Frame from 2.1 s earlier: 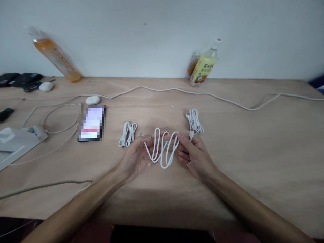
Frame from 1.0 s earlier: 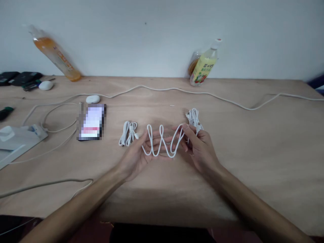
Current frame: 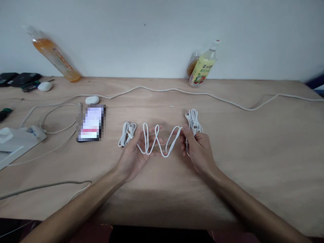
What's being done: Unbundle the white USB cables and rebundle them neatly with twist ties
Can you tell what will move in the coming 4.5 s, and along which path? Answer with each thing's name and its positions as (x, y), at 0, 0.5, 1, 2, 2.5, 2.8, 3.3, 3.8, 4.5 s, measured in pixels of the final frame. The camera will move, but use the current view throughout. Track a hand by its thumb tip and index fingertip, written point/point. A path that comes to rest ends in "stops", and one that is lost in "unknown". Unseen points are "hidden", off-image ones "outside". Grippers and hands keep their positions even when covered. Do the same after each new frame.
white USB cable: (158, 140) (156, 143) (158, 144) (157, 145) (152, 145) (152, 146) (147, 146) (143, 144) (144, 145)
left hand: (143, 126)/(161, 128) (145, 125)/(161, 127) (154, 129)/(167, 129) (156, 134)/(170, 144) (151, 132)/(165, 143) (150, 130)/(166, 146) (144, 128)/(155, 146) (138, 125)/(150, 139) (129, 124)/(140, 132)
right hand: (180, 123)/(176, 140) (173, 128)/(174, 145) (169, 133)/(170, 139) (165, 145)/(173, 138) (168, 142)/(162, 143) (166, 143)/(159, 146) (166, 138)/(162, 138) (157, 154)/(154, 152) (167, 145)/(157, 145)

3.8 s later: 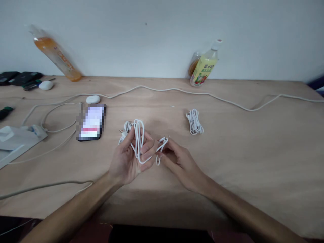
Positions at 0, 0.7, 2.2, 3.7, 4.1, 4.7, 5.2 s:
white USB cable: (143, 144) (145, 145) (162, 143) (162, 143) (162, 144) stops
left hand: (138, 125)/(151, 139) (130, 124)/(141, 132) (150, 130)/(162, 132) (152, 136)/(162, 122) (151, 130)/(165, 124) (153, 131)/(159, 120) (151, 126)/(165, 121)
right hand: (158, 154)/(155, 152) (168, 145)/(158, 146) (169, 134)/(164, 135) (170, 135)/(162, 137) (165, 141)/(162, 140) stops

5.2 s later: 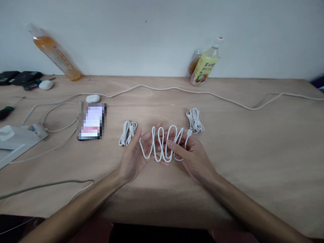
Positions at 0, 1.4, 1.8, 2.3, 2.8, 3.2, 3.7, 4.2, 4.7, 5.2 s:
white USB cable: (164, 144) (167, 154) (168, 150) (168, 151) (166, 150) (165, 147) (163, 140) stops
left hand: (151, 125)/(165, 120) (165, 139)/(169, 129) (164, 138)/(174, 141) (168, 144)/(176, 149) (166, 138)/(171, 132) (164, 135)/(170, 132) (152, 128)/(156, 121) (152, 128)/(156, 122) (149, 129)/(155, 122) (151, 131)/(158, 124)
right hand: (165, 141)/(163, 138) (156, 152)/(158, 153) (161, 146)/(162, 146) (161, 147)/(163, 148) (161, 143)/(165, 148) (161, 141)/(164, 144) (168, 134)/(166, 136) (169, 132)/(168, 141) (175, 127)/(168, 141) (166, 139)/(162, 135)

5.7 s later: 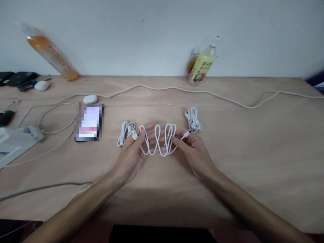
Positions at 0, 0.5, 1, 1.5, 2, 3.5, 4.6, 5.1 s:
right hand: (167, 136)/(163, 135) (165, 139)/(162, 137) (163, 142)/(162, 143) (165, 139)/(163, 140) (163, 144)/(163, 143) (164, 141)/(162, 140) (166, 140)/(166, 138) (166, 140)/(166, 138)

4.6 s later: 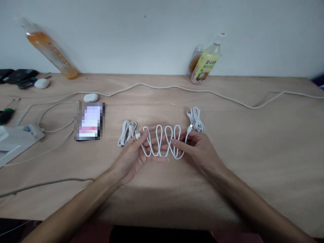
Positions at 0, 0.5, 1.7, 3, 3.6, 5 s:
left hand: (148, 132)/(156, 124) (150, 133)/(159, 126) (149, 132)/(158, 124) (152, 133)/(162, 127) (151, 133)/(163, 128) (151, 134)/(164, 129)
right hand: (168, 141)/(167, 139) (168, 141)/(168, 138) (172, 135)/(170, 139) (171, 137)/(170, 139) stops

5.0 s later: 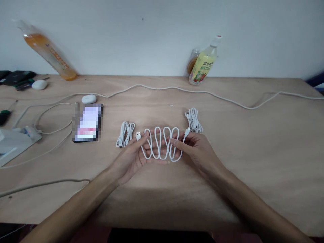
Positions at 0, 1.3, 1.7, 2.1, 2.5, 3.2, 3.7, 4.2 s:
right hand: (168, 139)/(167, 142) (174, 131)/(173, 147) (174, 131)/(176, 148) (175, 130)/(177, 149) (174, 131)/(176, 147) (175, 131)/(175, 146) (174, 132)/(173, 145) (177, 129)/(170, 142)

